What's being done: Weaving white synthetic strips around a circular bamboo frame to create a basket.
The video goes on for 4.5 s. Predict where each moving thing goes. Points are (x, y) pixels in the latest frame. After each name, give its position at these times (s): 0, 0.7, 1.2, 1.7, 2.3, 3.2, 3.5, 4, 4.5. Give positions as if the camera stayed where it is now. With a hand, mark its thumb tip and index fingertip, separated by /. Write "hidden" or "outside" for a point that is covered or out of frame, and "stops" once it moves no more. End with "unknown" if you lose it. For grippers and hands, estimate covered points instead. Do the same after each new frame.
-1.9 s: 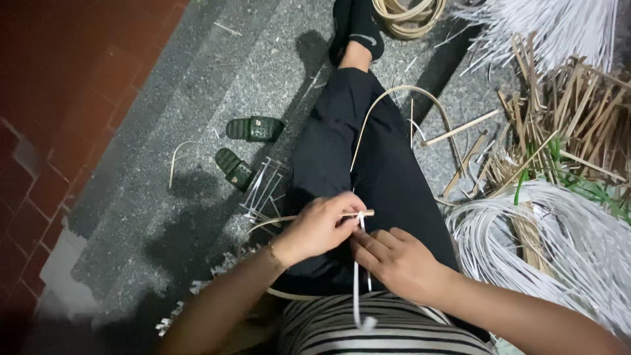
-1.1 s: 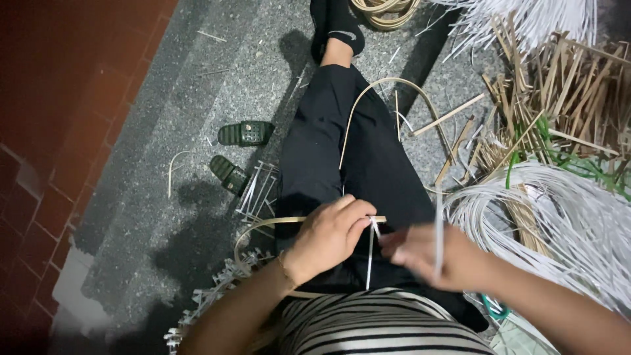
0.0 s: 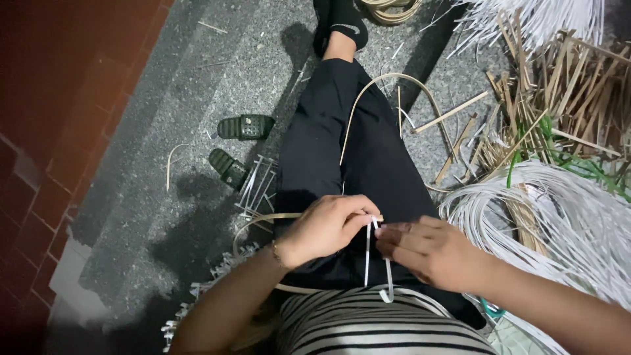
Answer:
U-shaped bamboo frame with white crossbar: (274, 216) (268, 222) (273, 224) (272, 224) (274, 220) (271, 226) (262, 234) (260, 239) (352, 177)
white synthetic strip: (386, 264) (394, 160) (368, 184) (370, 202) (364, 198) (361, 226) (355, 209) (340, 245) (355, 135)
green-handled scissors: (488, 309) (488, 309) (488, 309) (488, 309) (488, 309) (488, 309) (488, 309) (488, 309) (474, 295)
left hand: (370, 215)/(375, 213) (360, 215)/(357, 212) (358, 207)/(349, 202) (353, 203)/(346, 203) (360, 210)/(350, 207) (346, 220)/(359, 214) (335, 224)/(341, 219) (334, 234)/(331, 232) (323, 180)/(324, 165)
right hand: (397, 260)/(384, 251) (375, 177)/(368, 179) (378, 179)/(377, 177) (367, 217)/(367, 208) (375, 203)/(379, 190) (362, 224)/(351, 215) (364, 209)/(362, 203) (343, 233)/(350, 237) (479, 298)/(482, 271)

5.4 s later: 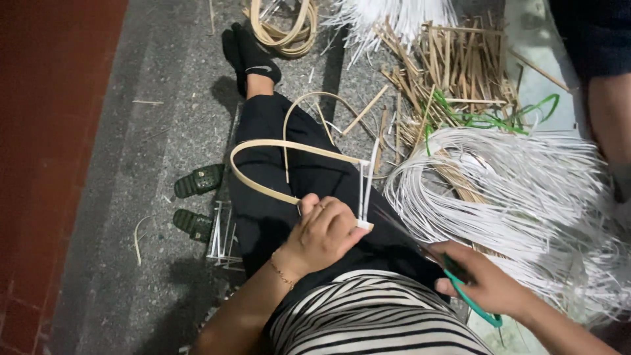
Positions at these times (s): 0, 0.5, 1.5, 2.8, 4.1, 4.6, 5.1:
U-shaped bamboo frame with white crossbar: (266, 168) (249, 169) (258, 231) hidden hidden hidden hidden
green-handled scissors: (449, 271) (453, 255) (448, 246) stops
curved bamboo strip: (320, 94) (320, 94) (310, 99) (217, 282) (242, 204) (247, 205) (232, 205)
left hand: (365, 231)/(350, 222) (357, 224)/(344, 218) (197, 225)/(184, 215) (202, 178)/(210, 172) (250, 189)/(249, 187) (256, 193)/(254, 191) (234, 189)/(238, 177)
right hand: (436, 285)/(429, 250) (424, 259)/(429, 247) (335, 147)/(340, 146) (305, 273)/(283, 269) (447, 72)/(449, 70) (433, 76)/(445, 74) (467, 64)/(469, 57)

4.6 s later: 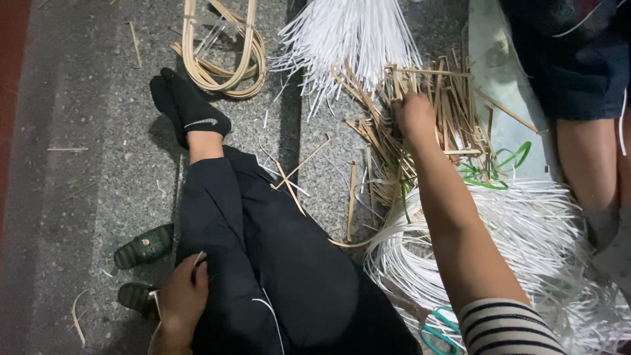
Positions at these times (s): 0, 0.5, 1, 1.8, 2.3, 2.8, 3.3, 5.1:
curved bamboo strip: (195, 264) (170, 283) outside outside outside outside outside outside
short bamboo stick: hidden (443, 100) (308, 286) (270, 347) (269, 347) (273, 338) (275, 341) (263, 353)
white synthetic strip: hidden hidden hidden hidden hidden hidden (376, 217) (333, 191)
left hand: (203, 262)/(201, 255) (172, 280)/(177, 258) (204, 329)/(202, 315) (237, 323)/(238, 309) (247, 333)/(248, 315) (250, 313)/(251, 302) (251, 305)/(244, 292) (232, 309)/(225, 306)
right hand: (395, 104)/(407, 101) (435, 110)/(437, 103) (308, 291)/(295, 290) (272, 336)/(275, 328) (265, 343)/(266, 331) (276, 327)/(270, 310) (375, 217)/(383, 220) (423, 130)/(409, 129)

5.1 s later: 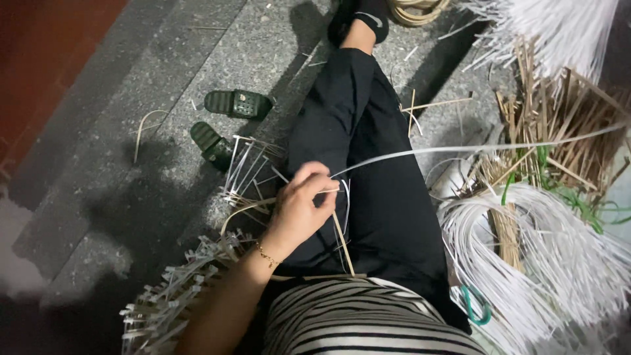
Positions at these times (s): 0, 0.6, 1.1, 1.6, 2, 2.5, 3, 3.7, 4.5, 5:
curved bamboo strip: (227, 222) (216, 227) (217, 224) (216, 232) (220, 230) (223, 231) (222, 238) (228, 226) (225, 234) (223, 239)
white synthetic strip: (463, 149) (420, 231) (419, 250) (350, 103) (370, 95) (377, 108) (392, 115) (338, 161) (359, 148) (312, 158)
left hand: (332, 190)/(332, 184) (346, 205)/(347, 200) (350, 207)/(357, 197) (349, 203)/(351, 199) (363, 212)/(354, 207) (360, 206)/(352, 202) (366, 217)/(359, 211) (342, 195)/(343, 193) (349, 205)/(353, 200) (337, 216)/(338, 210)
right hand: (615, 126)/(598, 120) (378, 228)/(380, 223) (364, 218)/(364, 212) (355, 202)/(355, 202) (368, 201)/(374, 190) (385, 205)/(366, 186) (355, 182)/(365, 181) (353, 231)/(356, 230) (365, 228)/(370, 224) (335, 237)/(330, 232)

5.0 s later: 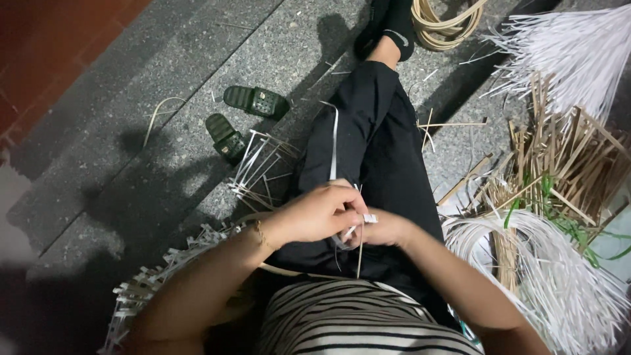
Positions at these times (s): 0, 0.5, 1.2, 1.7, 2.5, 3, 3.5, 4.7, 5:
curved bamboo strip: (245, 222) (249, 263) (237, 223) (241, 223) (238, 216) (259, 256) (279, 251) (267, 229) (302, 248)
short bamboo stick: (361, 248) (355, 236) (357, 241) (362, 248) (358, 239) (346, 233) (385, 207) (376, 173) (410, 238)
white synthetic strip: (334, 163) (315, 220) (452, 195) (423, 159) (394, 285) (416, 193) (471, 109) (396, 225) (392, 218)
left hand: (358, 217)/(359, 212) (348, 196)/(351, 191) (357, 195)/(349, 193) (361, 218)/(360, 215) (355, 201)/(359, 196) (347, 193)/(346, 188) (353, 178)/(360, 177) (327, 159)/(318, 162) (357, 211)/(357, 198)
right hand: (345, 243)/(341, 238) (364, 213)/(371, 208) (518, 228)/(510, 219) (360, 182)/(366, 200) (379, 181)/(372, 208) (518, 180)/(514, 170) (403, 176)/(397, 147) (479, 296)/(476, 283) (357, 189)/(341, 197)

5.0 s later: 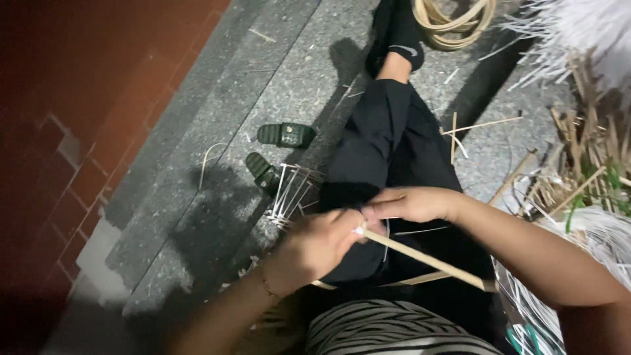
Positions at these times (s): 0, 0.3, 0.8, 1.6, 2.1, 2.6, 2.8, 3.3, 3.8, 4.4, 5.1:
curved bamboo strip: (315, 283) (300, 284) (300, 268) (293, 271) (293, 270) (294, 275) (294, 277) (305, 278) (301, 277) (302, 281) (300, 284)
short bamboo stick: (424, 258) (420, 229) (436, 254) (420, 218) (427, 245) (419, 219) (424, 222) (440, 268) (439, 252) (431, 236) (420, 225)
white synthetic strip: (414, 232) (393, 203) (384, 193) (392, 241) (402, 199) (368, 224) (372, 225) (392, 222) (394, 203) (405, 206) (405, 242)
left hand: (364, 237)/(363, 224) (361, 224)/(356, 217) (369, 224)/(369, 217) (371, 206)/(369, 204) (376, 222)/(378, 220) (361, 207)/(367, 206) (375, 213)/(365, 208) (388, 240)/(378, 234) (384, 234)/(378, 225) (386, 226)/(375, 220) (389, 221)/(379, 221)
right hand: (370, 208)/(359, 217) (377, 211)/(379, 213) (395, 182)/(391, 189) (416, 270)/(401, 265) (415, 196)/(402, 174) (380, 254)/(375, 243) (383, 249)/(371, 229) (401, 217)/(399, 227) (407, 190)/(404, 199) (425, 206)/(414, 211) (423, 265)/(412, 258)

